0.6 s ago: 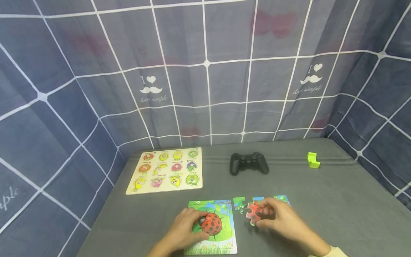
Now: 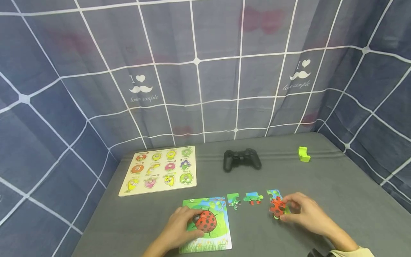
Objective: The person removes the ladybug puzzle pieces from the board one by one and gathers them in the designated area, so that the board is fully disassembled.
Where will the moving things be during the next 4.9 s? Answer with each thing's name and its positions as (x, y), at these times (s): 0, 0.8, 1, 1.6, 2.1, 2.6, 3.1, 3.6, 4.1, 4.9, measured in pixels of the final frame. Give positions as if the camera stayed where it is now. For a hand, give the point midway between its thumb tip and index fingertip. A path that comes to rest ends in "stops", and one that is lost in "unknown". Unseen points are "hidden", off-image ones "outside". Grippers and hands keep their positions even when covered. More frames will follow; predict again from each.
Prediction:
red spotted ladybug body puzzle piece: (278, 207) (264, 213) (263, 213) (263, 214) (264, 214) (265, 214) (266, 215) stops
right hand: (281, 214) (268, 218) (267, 218) (266, 219) (267, 219) (268, 218) (269, 219) (266, 221) (266, 222) (261, 215)

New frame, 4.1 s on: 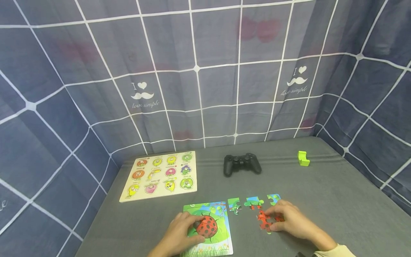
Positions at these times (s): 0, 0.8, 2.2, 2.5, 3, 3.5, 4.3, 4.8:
left hand: (204, 231) (204, 230) (190, 234) stops
right hand: (266, 225) (261, 218) (194, 239) (195, 240) (193, 236) (186, 234) (186, 239) (186, 232)

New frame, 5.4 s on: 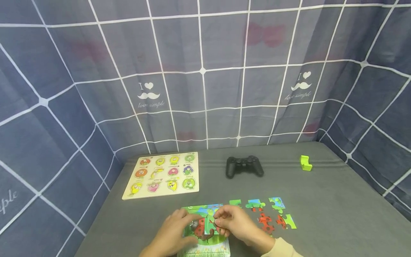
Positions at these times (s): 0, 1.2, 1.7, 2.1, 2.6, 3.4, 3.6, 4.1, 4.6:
green puzzle piece with ladybug head: (211, 223) (255, 222) (248, 226) (245, 228) stops
left hand: (200, 233) (209, 241) (207, 243) (204, 253) stops
right hand: (213, 224) (255, 227) (247, 231) (244, 233) (241, 236) (240, 235) (241, 235) (216, 244) (210, 251)

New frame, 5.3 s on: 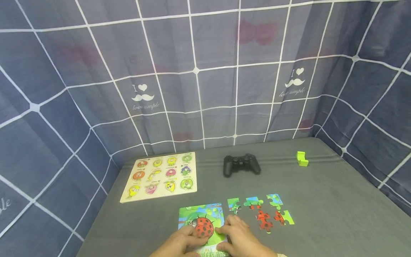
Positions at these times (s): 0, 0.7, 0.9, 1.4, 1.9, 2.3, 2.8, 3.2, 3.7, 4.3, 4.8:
light green and white corner puzzle piece: (220, 245) (220, 245) (220, 245) (219, 245) (219, 246) (218, 246) (280, 243) (297, 242) (294, 238) stops
right hand: (213, 242) (217, 249) (217, 249) (217, 249) (218, 250) (220, 251) (285, 250) (304, 248) (299, 246) stops

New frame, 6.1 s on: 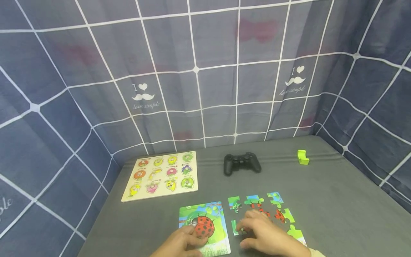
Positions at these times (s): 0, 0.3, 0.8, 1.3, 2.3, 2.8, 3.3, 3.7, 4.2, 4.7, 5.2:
grass edge puzzle piece with ladybug legs: (206, 250) (206, 250) (206, 250) (206, 250) (206, 250) (206, 250) (203, 248) (202, 247) (201, 246) (238, 234) (259, 226)
left hand: (204, 251) (204, 251) (203, 253) (203, 253) (200, 250) (193, 248) stops
right hand: (237, 244) (219, 245) (215, 245) (214, 248) (212, 254) (212, 254) (209, 251) (204, 248) (203, 248) (240, 240) (263, 231)

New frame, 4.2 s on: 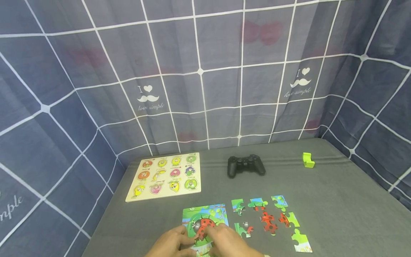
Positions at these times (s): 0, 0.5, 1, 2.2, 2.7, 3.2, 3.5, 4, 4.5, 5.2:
grass edge puzzle piece with ladybug legs: (204, 248) (241, 237) (263, 229) (275, 241) (275, 244) stops
right hand: (205, 250) (243, 243) (267, 234) (279, 248) (279, 250) (279, 251) (279, 250) (280, 252) (269, 241) (193, 255)

